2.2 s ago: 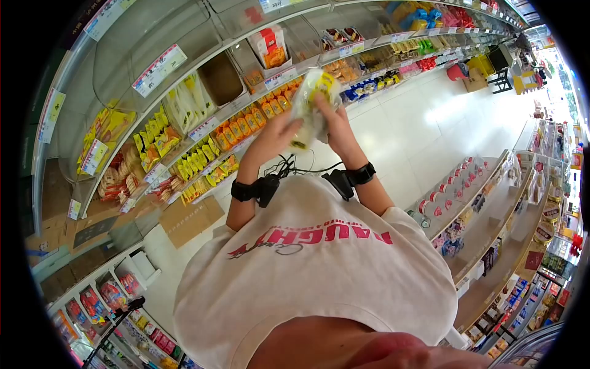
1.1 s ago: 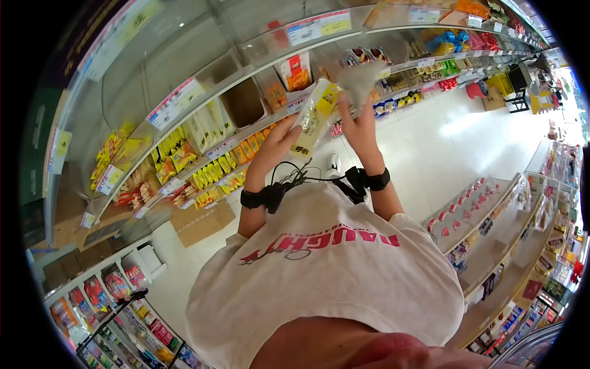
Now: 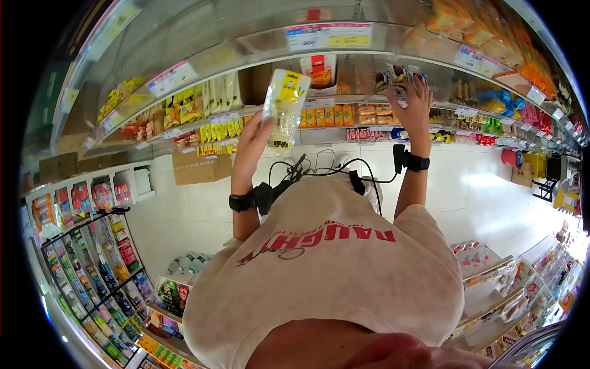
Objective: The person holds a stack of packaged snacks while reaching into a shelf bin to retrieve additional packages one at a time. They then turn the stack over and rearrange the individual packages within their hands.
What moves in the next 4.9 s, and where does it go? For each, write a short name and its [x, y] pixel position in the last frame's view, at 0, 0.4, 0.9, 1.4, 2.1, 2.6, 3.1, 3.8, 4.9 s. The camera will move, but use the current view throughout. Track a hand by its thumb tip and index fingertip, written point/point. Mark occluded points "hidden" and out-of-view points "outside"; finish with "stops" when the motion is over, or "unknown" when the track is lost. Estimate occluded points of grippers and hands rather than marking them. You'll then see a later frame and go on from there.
stack of yellow-and-white snack packets: [285, 108] [238, 127] [179, 137] [181, 135] [168, 142] [161, 144] [166, 145] [172, 138] [183, 133]
grey cloth: [406, 90] [392, 79] stops
left hand: [273, 118]/[275, 109] [230, 137]/[231, 124] [177, 145]/[178, 132] [175, 138]/[182, 126] [165, 143]/[167, 135] [162, 147]/[166, 132] [166, 147]/[171, 136] [174, 138]/[179, 128] [182, 133]/[188, 123]
right hand: [391, 91]/[406, 80] [283, 111]/[280, 105] [203, 105]/[216, 94] [202, 100]/[210, 95] [189, 115]/[197, 109] [181, 146]/[186, 144] [214, 98]/[221, 90] [189, 140]/[191, 136] [197, 130]/[200, 124]

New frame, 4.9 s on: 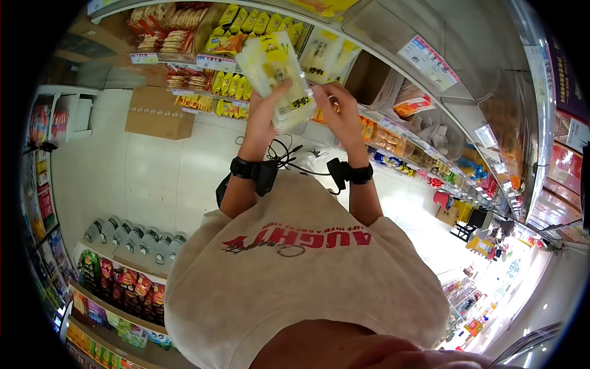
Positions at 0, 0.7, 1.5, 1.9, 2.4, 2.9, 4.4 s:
stack of yellow-and-white snack packets: [278, 79] [247, 84] [244, 85] [268, 87] [268, 85] [266, 89] [267, 79]
left hand: [285, 80]/[286, 71] [254, 83]/[259, 71] [256, 90]/[252, 74] [275, 85]/[272, 74] [280, 88]/[276, 74] [281, 92]/[275, 76] [282, 89]/[277, 71]
right hand: [316, 94]/[317, 88] [347, 61]/[347, 59] [322, 64]/[337, 65] [344, 76]/[345, 73] [325, 68]/[335, 67] [352, 69]/[349, 67] [297, 100]/[301, 79]

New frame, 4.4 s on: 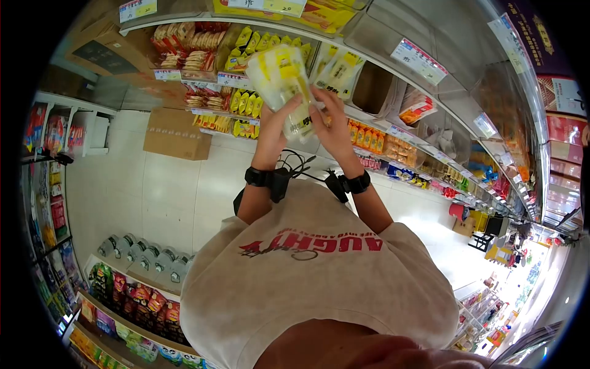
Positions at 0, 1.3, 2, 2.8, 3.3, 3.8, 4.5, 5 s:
stack of yellow-and-white snack packets: [284, 90] [293, 90] [278, 99] [296, 94] [285, 103] [281, 101] [278, 102] [283, 100]
left hand: [298, 97]/[292, 83] [302, 96]/[297, 83] [286, 104]/[278, 90] [300, 96]/[298, 84] [293, 107]/[284, 93] [289, 102]/[282, 90] [284, 102]/[278, 91] [289, 101]/[283, 90]
right hand: [311, 108]/[313, 90] [320, 98]/[321, 96] [329, 76]/[354, 58] [313, 95]/[315, 83] [325, 82]/[351, 73] [324, 83]/[339, 61] [321, 80]/[346, 54] [330, 84]/[344, 62]

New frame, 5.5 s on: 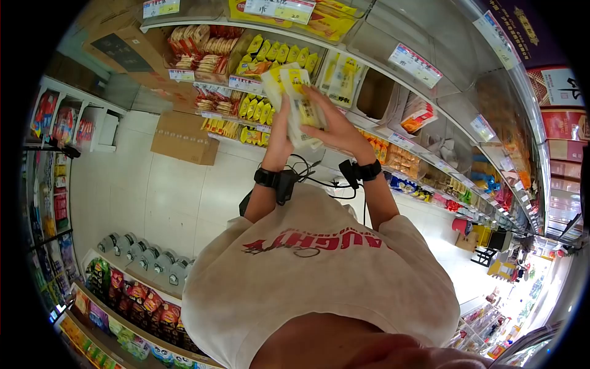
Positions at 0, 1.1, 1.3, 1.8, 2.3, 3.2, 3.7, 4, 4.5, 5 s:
stack of yellow-and-white snack packets: [291, 104] [293, 102] [296, 104] [296, 106] [292, 101] [284, 102] [276, 105] [286, 100] stops
yellow-and-white snack packet: hidden hidden hidden [339, 77] [355, 79] hidden hidden hidden hidden hidden
yellow-and-white snack packet: hidden hidden hidden hidden hidden [342, 74] [341, 74] [295, 95] hidden hidden
left hand: [293, 100]/[299, 92] [291, 106]/[292, 97] [289, 102]/[296, 93] [295, 110]/[294, 99] [294, 105]/[293, 94] [287, 108]/[288, 97] [281, 110]/[280, 97] [288, 108]/[291, 98] [292, 107]/[291, 96] [289, 112]/[289, 100]
right hand: [303, 127]/[303, 93] [306, 125]/[306, 89] [305, 133]/[302, 96] [324, 93]/[336, 64] [351, 87]/[350, 76] [329, 78]/[340, 64] [337, 86]/[343, 75] [302, 129]/[300, 105] [324, 109]/[325, 91] [331, 87]/[338, 75]

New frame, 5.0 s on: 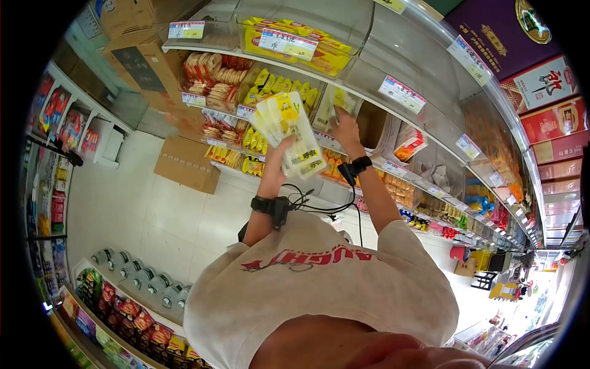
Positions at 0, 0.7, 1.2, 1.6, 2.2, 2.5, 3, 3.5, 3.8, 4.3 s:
stack of yellow-and-white snack packets: [289, 133] [288, 126] [283, 124] [277, 124] [283, 125] [288, 127] [285, 125] [281, 125] stops
yellow-and-white snack packet: [337, 107] [302, 126] hidden hidden hidden hidden hidden hidden hidden hidden
yellow-and-white snack packet: hidden hidden hidden hidden [337, 107] [337, 110] [301, 121] hidden hidden hidden
left hand: [292, 140]/[291, 130] [292, 135]/[298, 128] [284, 134]/[287, 125] [281, 132]/[279, 125] [286, 134]/[283, 125] [294, 133]/[289, 122] [290, 132]/[288, 121] [285, 134]/[285, 125] [278, 132]/[281, 125] [282, 133]/[279, 124]
right hand: [329, 119]/[336, 108] [308, 145]/[312, 120] [294, 144]/[294, 117] [306, 127]/[306, 104] [329, 125]/[337, 112] [340, 122]/[337, 113] [304, 140]/[309, 114] [298, 148]/[301, 119] [328, 119]/[335, 103] [323, 123]/[338, 103]

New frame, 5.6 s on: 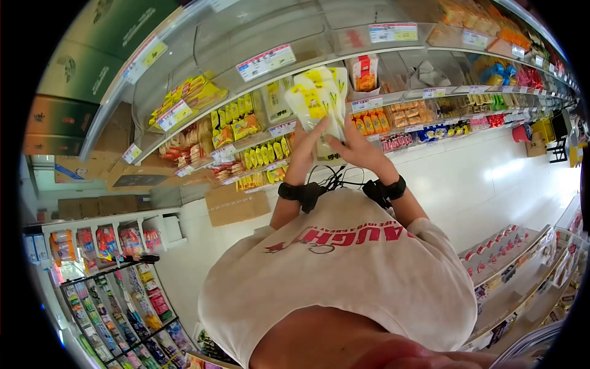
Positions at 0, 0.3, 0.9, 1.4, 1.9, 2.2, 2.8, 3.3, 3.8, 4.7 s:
stack of yellow-and-white snack packets: [320, 106] [344, 104] [344, 129] [343, 137] [296, 111] [232, 120] [291, 127] [315, 109] [309, 94] [296, 53]
left hand: [321, 120]/[318, 109] [350, 115]/[346, 104] [349, 136]/[351, 128] [352, 139]/[347, 132] [309, 122]/[301, 105] [271, 130]/[240, 119] [322, 154]/[307, 136] [333, 125]/[321, 112] [303, 82]/[308, 82] [296, 70]/[298, 66]
right hand: [327, 143]/[334, 107] [345, 140]/[372, 102] [363, 146]/[368, 117] [359, 149]/[360, 129] [333, 145]/[338, 102] [314, 104]/[282, 103] [330, 100]/[300, 100] [354, 118]/[331, 115] [329, 111]/[330, 107] [302, 68]/[299, 66]

